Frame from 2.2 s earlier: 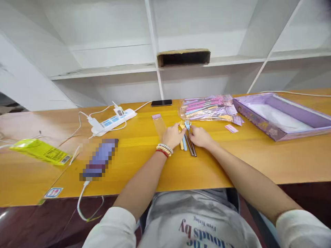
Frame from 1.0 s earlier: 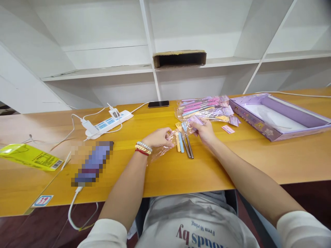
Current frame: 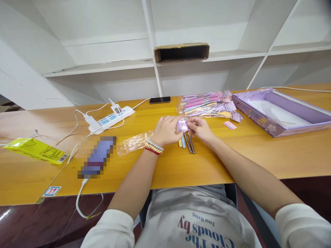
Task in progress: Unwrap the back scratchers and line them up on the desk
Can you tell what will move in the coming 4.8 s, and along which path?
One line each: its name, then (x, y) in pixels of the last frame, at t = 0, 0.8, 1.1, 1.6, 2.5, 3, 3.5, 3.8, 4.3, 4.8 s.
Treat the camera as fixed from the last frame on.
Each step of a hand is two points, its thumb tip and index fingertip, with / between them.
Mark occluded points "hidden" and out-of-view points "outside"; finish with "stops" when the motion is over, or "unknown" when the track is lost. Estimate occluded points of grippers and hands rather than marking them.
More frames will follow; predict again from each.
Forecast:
clear plastic wrapper: (147, 140) (149, 137) (149, 135) (151, 132) (147, 135) (152, 134) (153, 136) (190, 142) (191, 166) (194, 164)
small purple label card: (182, 125) (182, 125) (182, 126) (183, 126) (231, 124) stops
left hand: (183, 131)/(182, 118) (184, 131)/(183, 120) (184, 131)/(183, 121) (185, 131)/(184, 120) (181, 129)/(179, 119) (187, 133)/(187, 122) (188, 130)/(179, 113) (186, 130)/(184, 135) (182, 121)/(182, 129) (185, 126)/(182, 130)
right hand: (186, 123)/(188, 124) (191, 125)/(190, 122) (189, 125)/(185, 125) (187, 125)/(188, 128) (231, 121)/(237, 122) (186, 125)/(192, 124) (191, 119)/(194, 120) (204, 112)/(207, 112) (186, 128)/(187, 126) (185, 128)/(189, 131)

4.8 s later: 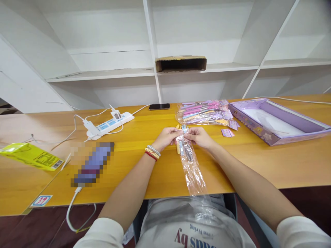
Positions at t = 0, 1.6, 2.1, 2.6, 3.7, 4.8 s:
clear plastic wrapper: (193, 172) (270, 107) (273, 123) hidden hidden hidden
left hand: (184, 133)/(181, 137) (170, 125)/(167, 122) (171, 129)/(169, 127) (173, 134)/(172, 135) (179, 136)/(174, 140) (180, 136)/(174, 141)
right hand: (184, 135)/(188, 138) (272, 108)/(280, 106) (268, 121)/(272, 122) (244, 98)/(245, 98) (185, 138)/(192, 142) (190, 139)/(195, 143)

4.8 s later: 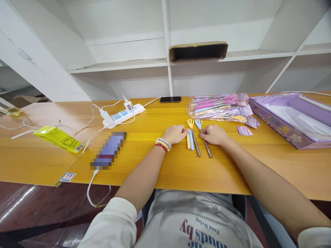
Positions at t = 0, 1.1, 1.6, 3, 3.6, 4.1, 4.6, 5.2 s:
purple back scratcher: hidden hidden hidden (197, 129) (176, 115) (179, 119) (178, 119) (189, 117)
clear plastic wrapper: hidden hidden hidden (197, 126) (169, 111) (172, 117) (166, 116) (172, 115)
small purple label card: hidden hidden hidden (195, 88) (143, 95) (148, 110) (138, 111) (146, 112)
left hand: (191, 130)/(184, 135) (188, 129)/(184, 137) (189, 128)/(183, 137) (205, 137)/(200, 140) (191, 122)/(189, 119) (191, 120)/(192, 121) (180, 114)/(181, 117) (168, 110)/(172, 111)
right hand: (201, 134)/(205, 138) (198, 129)/(203, 135) (213, 121)/(216, 111) (198, 127)/(194, 118) (199, 130)/(196, 129) (198, 129)/(195, 123) (204, 124)/(202, 124) (205, 123)/(203, 121)

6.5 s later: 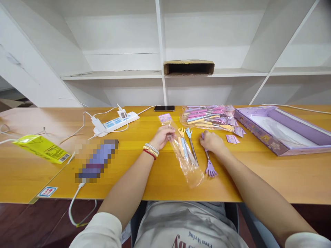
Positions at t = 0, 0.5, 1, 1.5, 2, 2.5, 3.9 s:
clear plastic wrapper: (183, 153) (177, 160) (183, 138) (205, 170) (173, 173) (170, 173) (170, 173)
small purple label card: (165, 118) (185, 127) (185, 129) (186, 131) (188, 138) (188, 141) (191, 143)
left hand: (175, 131)/(174, 131) (188, 142)/(188, 143) (187, 141)/(189, 137) (182, 132)/(185, 134) (186, 136)/(185, 138) (189, 140)/(187, 142) (189, 146)/(190, 143)
right hand: (200, 137)/(203, 137) (193, 140)/(190, 132) (205, 126)/(203, 118) (191, 140)/(192, 137) (188, 143)/(188, 132) (190, 143)/(187, 139) (198, 137)/(195, 137)

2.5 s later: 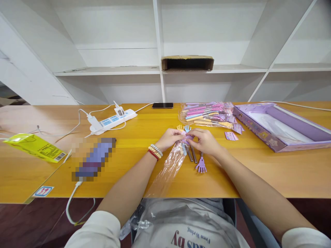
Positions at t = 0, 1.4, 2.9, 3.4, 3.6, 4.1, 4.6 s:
clear plastic wrapper: (169, 170) (169, 171) (176, 174) (176, 178) (175, 177) (179, 162) (186, 149)
small purple label card: (187, 138) (189, 140) (231, 134) stops
left hand: (187, 137)/(186, 139) (188, 143)/(189, 140) (188, 139)/(187, 132) (189, 141)/(189, 137) (190, 140)/(185, 143) (187, 132)/(187, 136) (176, 123)/(177, 128)
right hand: (189, 140)/(186, 136) (197, 135)/(193, 135) (228, 125)/(233, 126) (190, 139)/(194, 142) (189, 140)/(192, 143) (195, 134)/(196, 137) unknown

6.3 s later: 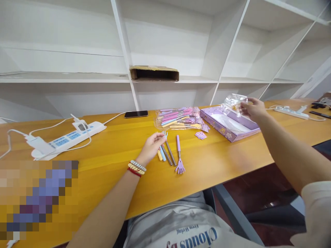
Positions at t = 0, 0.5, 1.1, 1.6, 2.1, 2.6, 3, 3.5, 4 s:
purple back scratcher: (179, 154) (179, 154) (179, 154) (179, 154) (179, 155) (177, 134) (165, 136) (147, 144) (165, 143)
clear plastic wrapper: (233, 105) (236, 111) (231, 121) hidden hidden hidden hidden hidden hidden
left hand: (167, 138)/(166, 137) (169, 143)/(168, 142) (170, 145)/(169, 145) (166, 142)/(165, 142) (158, 143)/(160, 142) (163, 146)/(162, 136) (166, 140)/(166, 134) (150, 130)/(151, 139) (167, 145)/(165, 152)
right hand: (239, 105)/(243, 101) (241, 105)/(244, 98) (236, 120)/(236, 118) unknown

